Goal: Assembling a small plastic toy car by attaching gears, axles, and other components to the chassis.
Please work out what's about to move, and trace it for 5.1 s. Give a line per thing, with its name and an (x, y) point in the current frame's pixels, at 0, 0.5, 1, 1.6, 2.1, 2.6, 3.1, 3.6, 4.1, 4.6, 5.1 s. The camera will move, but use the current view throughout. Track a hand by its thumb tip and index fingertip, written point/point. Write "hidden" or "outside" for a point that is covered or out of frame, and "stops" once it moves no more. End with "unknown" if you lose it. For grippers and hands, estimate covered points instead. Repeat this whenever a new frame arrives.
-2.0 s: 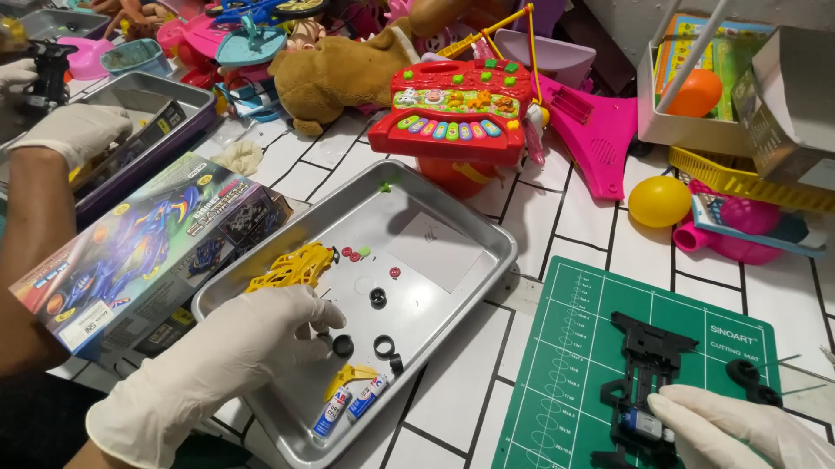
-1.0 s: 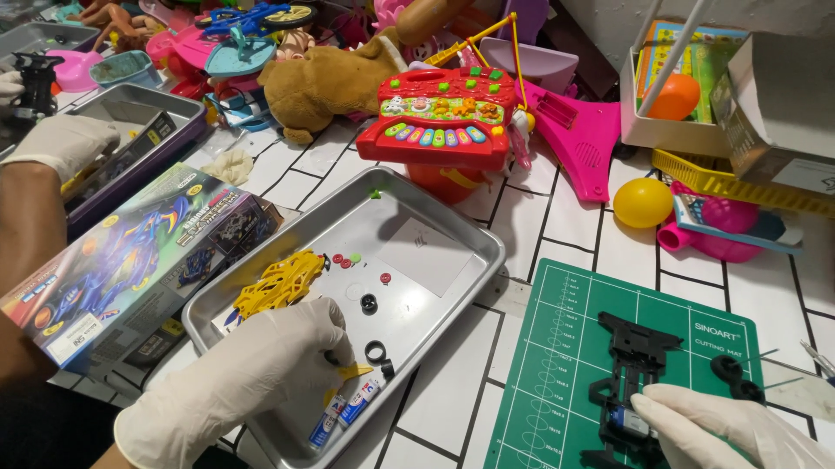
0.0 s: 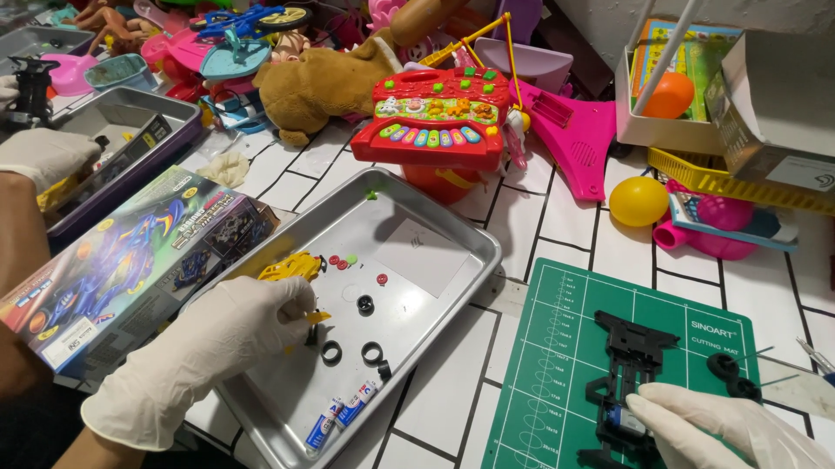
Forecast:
yellow curved spoiler piece: (311, 319) (285, 345) (291, 355) stops
black flat plastic clip: (312, 336) (312, 336) (312, 336) (313, 327) (319, 319) (331, 304) (332, 308) (344, 312) stops
black wheel hub: (365, 305) (365, 305) (365, 305) (365, 305) (365, 305) (365, 305) (365, 305) (365, 305) (367, 304) (346, 281) (315, 299)
left hand: (299, 330)/(304, 316) (288, 336)/(295, 336) (300, 335)/(303, 327) (312, 323)/(319, 326) (303, 300)/(320, 287) (320, 303)/(333, 286) (322, 297)/(336, 284) (341, 299)/(349, 287) (350, 313)/(375, 290) (349, 303)/(356, 270) (312, 316)/(310, 320)
right hand: (665, 438)/(633, 393) (669, 446)/(637, 393) (674, 443)/(633, 395) (672, 451)/(628, 395) outside/(622, 401) outside/(621, 400) outside/(621, 400) (654, 430)/(618, 397) (631, 409)/(626, 394) (652, 423)/(619, 393) outside/(737, 361)

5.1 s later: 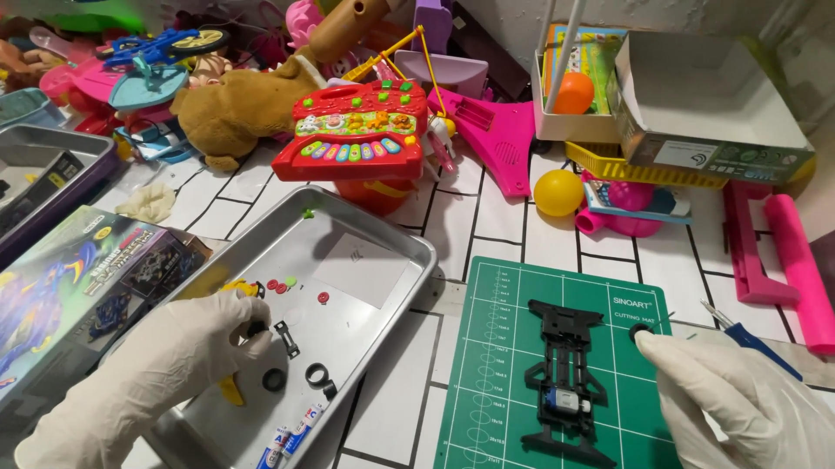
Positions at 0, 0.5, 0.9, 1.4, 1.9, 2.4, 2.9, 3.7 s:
black wheel hub: (252, 328) (255, 332) (264, 344) stops
black rubber tire ring: (274, 379) (274, 379) (274, 379) (275, 382) (266, 385) (260, 380) (255, 333) hidden
left hand: (250, 346)/(249, 351) (264, 349)/(271, 325) (262, 364)/(277, 346) (270, 396)/(275, 367) (262, 404)/(276, 385) (269, 399)/(262, 379) (258, 349)/(280, 315) (254, 333)/(255, 328)
right hand: (653, 432)/(647, 330) (672, 435)/(629, 340) (659, 424)/(628, 347) (661, 416)/(644, 353) (660, 408)/(648, 348) (637, 398)/(665, 428) (675, 439)/(613, 352) (651, 424)/(623, 339)

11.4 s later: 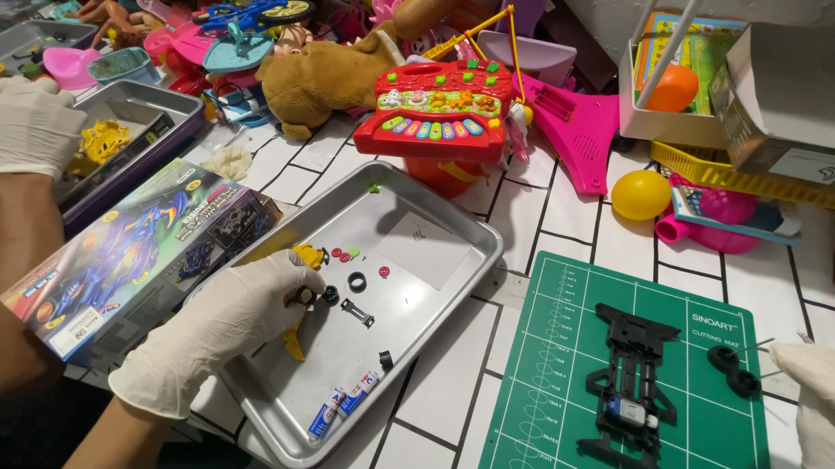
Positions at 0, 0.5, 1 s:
left hand: (298, 309)/(320, 289) (317, 317)/(321, 285) (326, 308)/(333, 291)

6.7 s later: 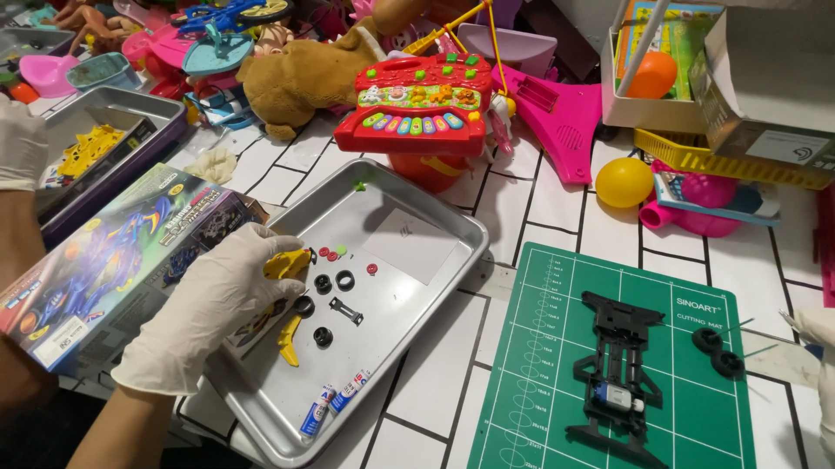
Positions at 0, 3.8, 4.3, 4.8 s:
yellow toy car body shell: (283, 267) (261, 287) (261, 291) (263, 302)
left hand: (304, 288)/(302, 248) (278, 298)/(266, 243) (287, 299)/(258, 260) (314, 295)/(304, 244)

